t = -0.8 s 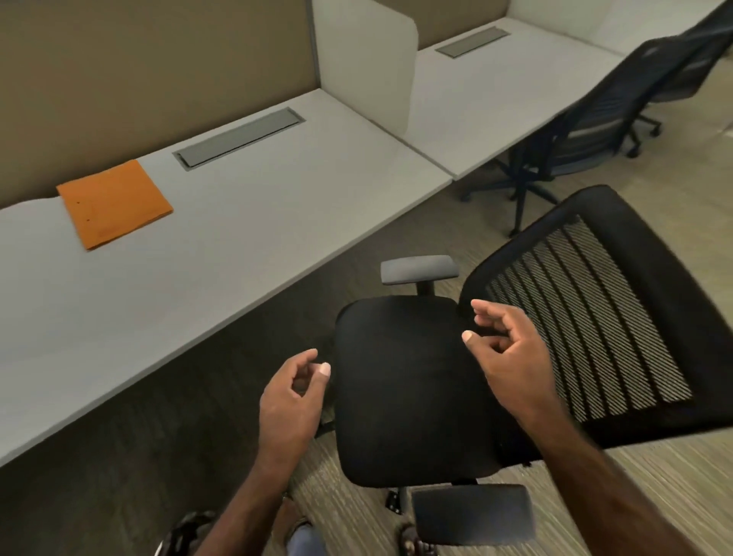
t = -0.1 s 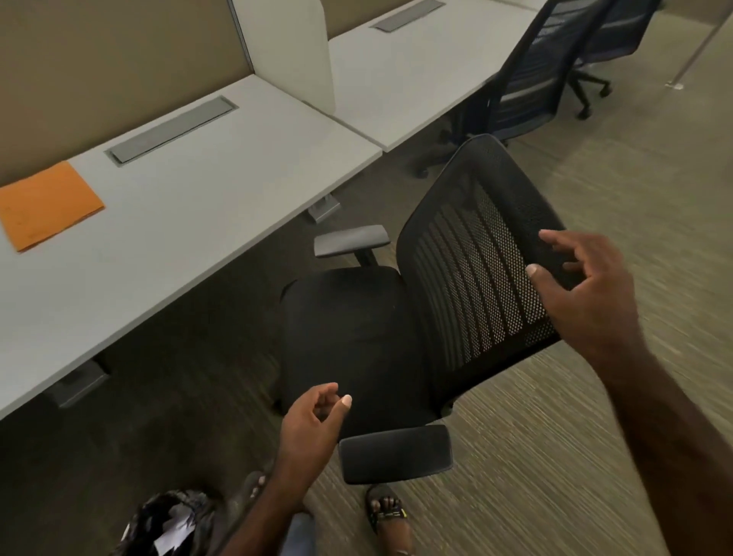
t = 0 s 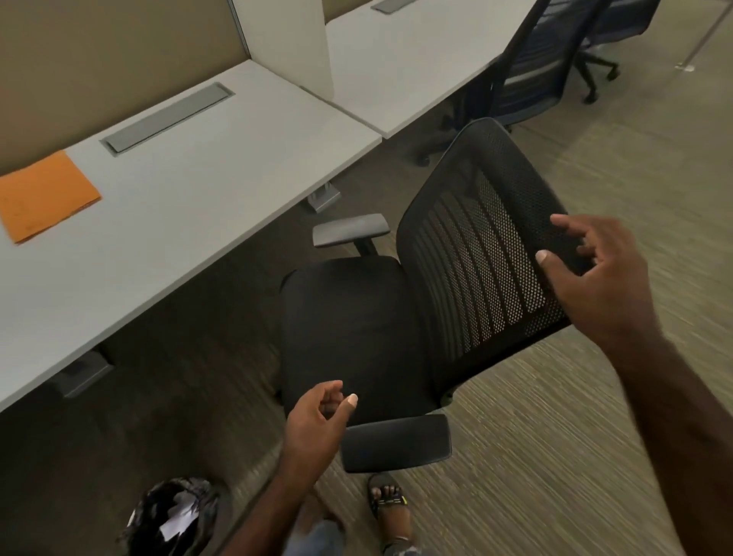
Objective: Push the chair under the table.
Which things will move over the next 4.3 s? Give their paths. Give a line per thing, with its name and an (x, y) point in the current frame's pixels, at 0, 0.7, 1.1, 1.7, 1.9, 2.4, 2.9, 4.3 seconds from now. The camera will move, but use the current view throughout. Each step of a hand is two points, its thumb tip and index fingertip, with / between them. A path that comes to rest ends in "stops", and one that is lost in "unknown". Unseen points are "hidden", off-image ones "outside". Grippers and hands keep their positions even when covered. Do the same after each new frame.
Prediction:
black mesh-back office chair: (415, 316) (421, 325) (420, 325) (400, 323) (392, 324) (356, 316) (305, 326) (212, 312)
left hand: (352, 400)/(342, 385) (374, 461)/(370, 420) (365, 462)/(374, 417) (315, 456)/(333, 413) (315, 458)/(317, 406) (375, 400)/(346, 342) (257, 407)/(242, 363) (21, 357)/(21, 319)
right hand: (542, 257)/(555, 220) (531, 257)/(542, 205) (512, 263)/(526, 198) (465, 292)/(480, 216) (436, 297)/(456, 221) (330, 322)/(374, 266) (256, 329)/(274, 289) (122, 245)/(158, 233)

